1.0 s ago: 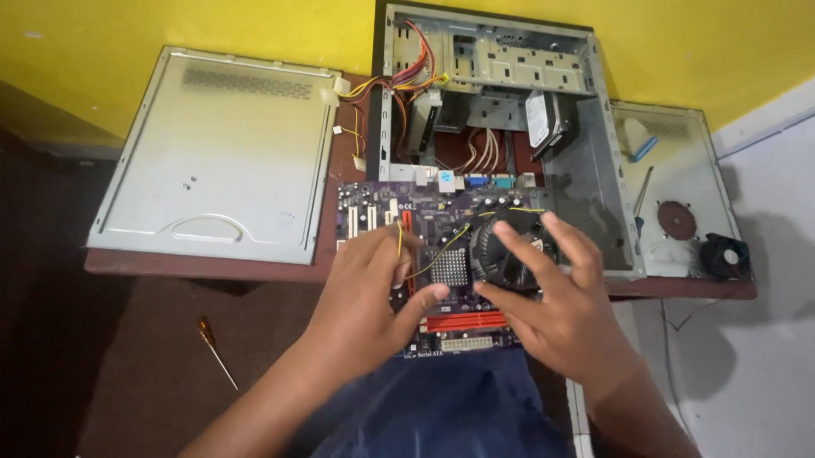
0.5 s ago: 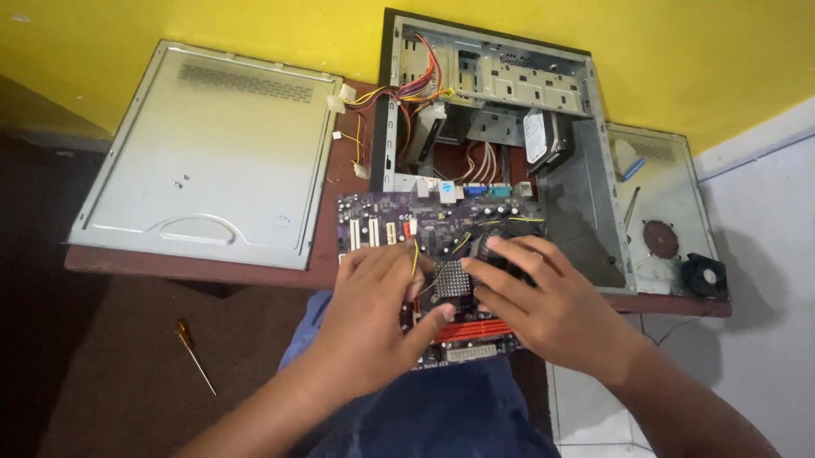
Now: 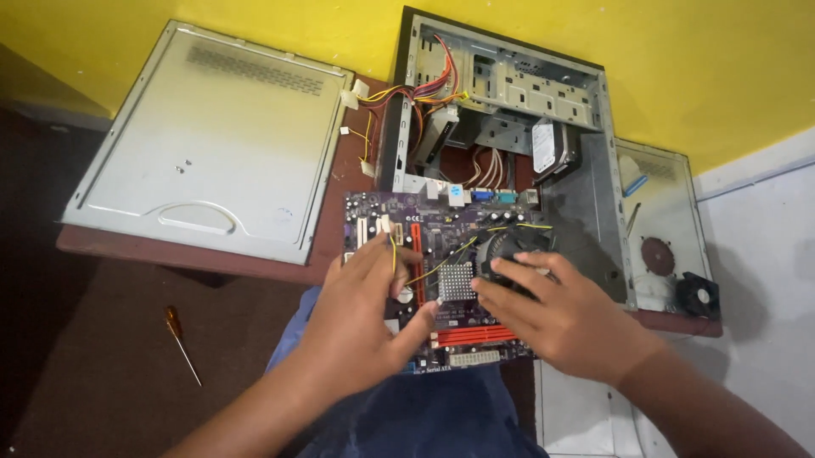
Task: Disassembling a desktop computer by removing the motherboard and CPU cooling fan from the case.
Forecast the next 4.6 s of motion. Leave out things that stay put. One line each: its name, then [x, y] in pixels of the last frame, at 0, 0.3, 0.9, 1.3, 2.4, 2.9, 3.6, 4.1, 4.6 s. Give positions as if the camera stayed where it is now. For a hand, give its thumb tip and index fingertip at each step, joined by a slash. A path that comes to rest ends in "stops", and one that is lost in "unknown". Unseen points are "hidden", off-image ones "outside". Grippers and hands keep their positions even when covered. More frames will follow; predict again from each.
purple motherboard: [446, 280] [447, 281] [437, 280] [437, 275] [442, 278] [443, 278] [473, 292] [463, 286] [453, 281]
black CPU cooling fan with heatsink: [517, 260] [518, 262] [510, 257] [509, 256] [516, 259] [516, 260] [536, 274] [537, 263] [538, 255]
left hand: [429, 313]/[395, 303] [424, 310]/[395, 303] [393, 282]/[394, 270] [395, 277]/[400, 261] [392, 280]/[396, 265] [393, 273]/[394, 263] [515, 318]/[489, 297] [525, 297]/[509, 274] [524, 283]/[521, 240]
right hand: [506, 323]/[487, 300] [493, 315]/[490, 303] [499, 318]/[478, 294] [491, 311]/[478, 290] [515, 309]/[482, 297] [520, 318]/[483, 304] [562, 310]/[566, 297] [560, 300]/[566, 289] [567, 287]/[568, 274]

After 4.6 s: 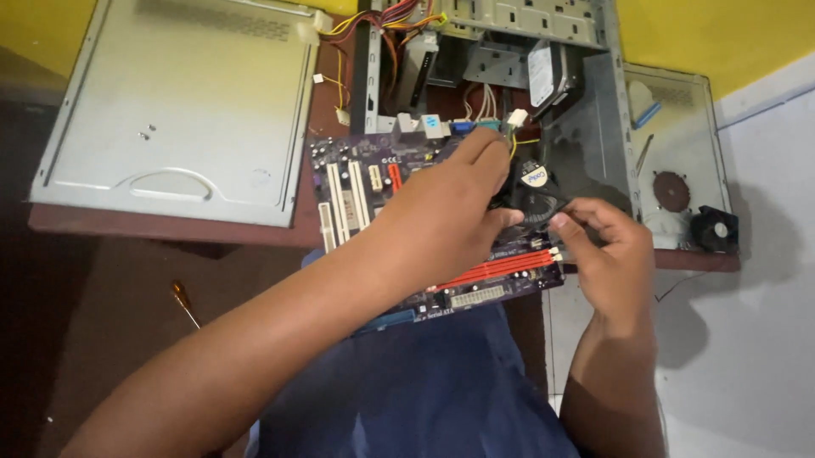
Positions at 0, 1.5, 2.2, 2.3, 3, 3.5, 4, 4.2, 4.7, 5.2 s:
left hand: [507, 219]/[500, 171] [510, 209]/[499, 170] [507, 211]/[492, 174] [506, 211]/[493, 172] [510, 213]/[492, 182] [514, 213]/[500, 175] [507, 202]/[500, 168] [504, 207]/[501, 172] stops
right hand: [559, 225]/[560, 212] [542, 233]/[556, 220] [549, 244]/[549, 220] [546, 245]/[549, 220] [527, 244]/[550, 226] [544, 237]/[556, 226] [546, 230]/[557, 220] [549, 243]/[554, 227] stops

